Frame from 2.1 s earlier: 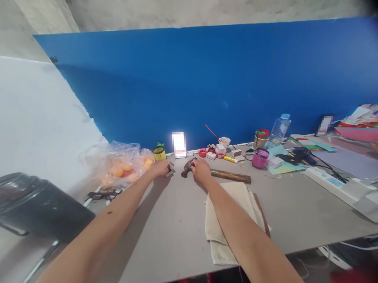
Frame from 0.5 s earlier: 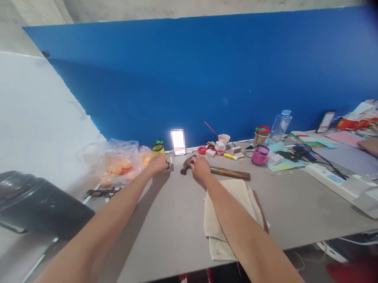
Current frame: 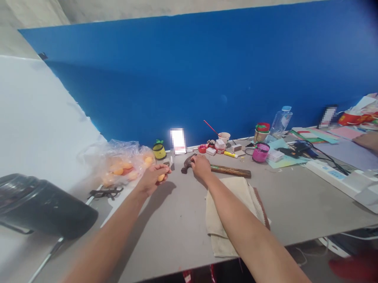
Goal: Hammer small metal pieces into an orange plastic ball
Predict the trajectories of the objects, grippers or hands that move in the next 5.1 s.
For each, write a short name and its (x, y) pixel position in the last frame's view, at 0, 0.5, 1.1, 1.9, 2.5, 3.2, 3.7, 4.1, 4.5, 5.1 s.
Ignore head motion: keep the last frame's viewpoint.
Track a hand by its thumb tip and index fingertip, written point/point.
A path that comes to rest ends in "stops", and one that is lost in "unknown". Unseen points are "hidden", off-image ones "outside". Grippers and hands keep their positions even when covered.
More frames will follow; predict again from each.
orange plastic ball: (161, 178) (164, 184) (165, 181) (169, 179) (170, 180) (171, 180) (171, 180) (170, 180) (170, 180) (167, 179)
left hand: (170, 169)/(168, 170) (170, 174)/(167, 175) (167, 173)/(169, 173) (175, 182)/(173, 174) (177, 181)/(173, 178) (175, 183)/(176, 180) (175, 182)/(175, 180) (175, 182)/(175, 180) (173, 177)/(176, 176) (165, 170)/(173, 174)
right hand: (192, 163)/(191, 161) (168, 176)/(167, 177) (173, 172)/(174, 173) (171, 175)/(175, 175) (169, 178)/(174, 178) (169, 181)/(174, 180) (169, 181)/(174, 180) (168, 181)/(173, 180) (171, 169)/(178, 174) (169, 172)/(177, 177)

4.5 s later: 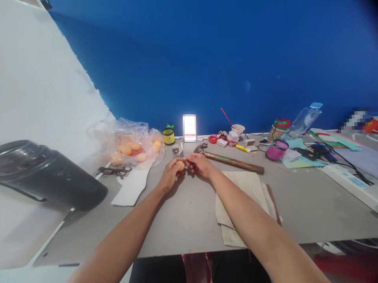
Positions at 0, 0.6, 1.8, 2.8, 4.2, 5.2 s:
orange plastic ball: (180, 166) (177, 165) (172, 166) (173, 162) (178, 160) (174, 160)
wooden-handled claw hammer: (227, 160) (227, 160) (225, 161) (210, 151) (218, 148) (223, 160)
left hand: (184, 164)/(186, 163) (177, 156)/(183, 161) (173, 158)/(174, 162) (179, 166)/(179, 160) (181, 162)/(180, 154) (173, 154)/(178, 158)
right hand: (183, 156)/(188, 161) (180, 158)/(186, 163) (202, 156)/(205, 153) (188, 151)/(189, 149) (196, 146)/(197, 141) (198, 154)/(197, 150)

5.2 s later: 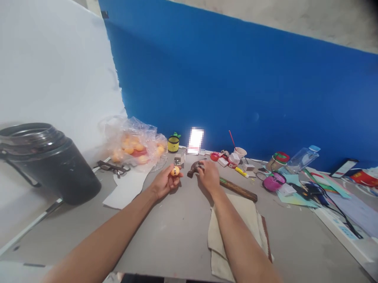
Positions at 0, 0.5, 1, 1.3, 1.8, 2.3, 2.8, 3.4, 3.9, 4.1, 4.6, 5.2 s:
orange plastic ball: (175, 171) (183, 173) (178, 175) (175, 179) (185, 176) (184, 180) hidden hidden (165, 213) (169, 188) hidden hidden
left hand: (177, 165)/(180, 170) (180, 169)/(181, 168) (168, 175)/(173, 165) (170, 167)/(173, 167) (180, 186)/(185, 173) (170, 169)/(175, 167) (166, 165)/(169, 163) (175, 168)/(176, 170) (166, 220)/(174, 213) (174, 195)/(181, 194) (171, 170)/(171, 173) (174, 172)/(172, 176)
right hand: (199, 169)/(198, 165) (180, 178)/(182, 172) (196, 173)/(192, 167) (199, 172)/(193, 170) (198, 172)/(193, 171) stops

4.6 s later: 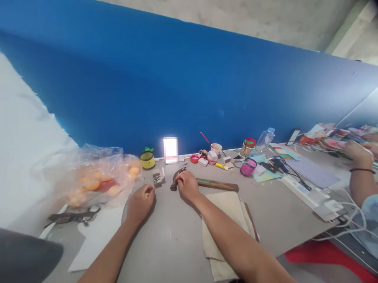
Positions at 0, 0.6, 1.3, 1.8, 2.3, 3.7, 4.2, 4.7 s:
right hand: (179, 181)/(175, 182) (179, 182)/(175, 183) (180, 182)/(176, 184) (180, 185)/(176, 186) (179, 184)/(175, 186) (175, 153)/(171, 167) (166, 178)/(168, 188) (166, 178)/(168, 187)

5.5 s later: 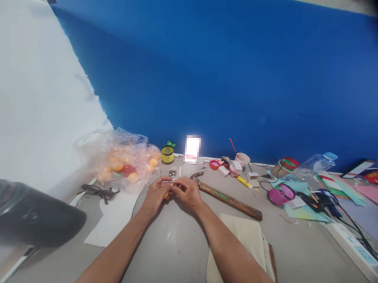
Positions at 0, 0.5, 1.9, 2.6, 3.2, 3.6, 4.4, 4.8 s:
orange plastic ball: hidden (168, 194) (167, 191) (174, 186) (175, 189) stops
left hand: (174, 183)/(171, 181) (175, 182)/(172, 183) (175, 193)/(178, 189) (177, 189)/(176, 180) (180, 194)/(176, 183) stops
right hand: (172, 186)/(170, 186) (174, 183)/(172, 185) (192, 177)/(191, 178) (183, 179)/(185, 180) (182, 181)/(185, 181) (181, 184)/(183, 183) (177, 189)/(179, 189) (177, 189)/(179, 189)

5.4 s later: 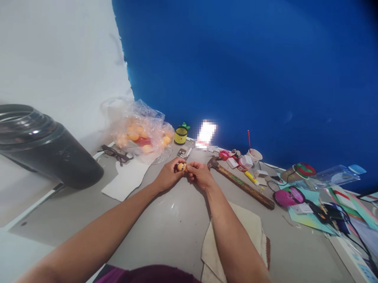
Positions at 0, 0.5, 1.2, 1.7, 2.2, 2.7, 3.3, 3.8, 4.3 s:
wooden-handled claw hammer: (239, 182) (239, 182) (239, 182) (239, 182) (239, 182) (239, 182) (237, 181) (226, 178) (218, 172)
left hand: (188, 172)/(186, 166) (187, 173)/(186, 165) (186, 174)/(187, 165) (187, 174)/(187, 165) (187, 170)/(188, 164) (180, 165)/(183, 164) (182, 170)/(183, 160) stops

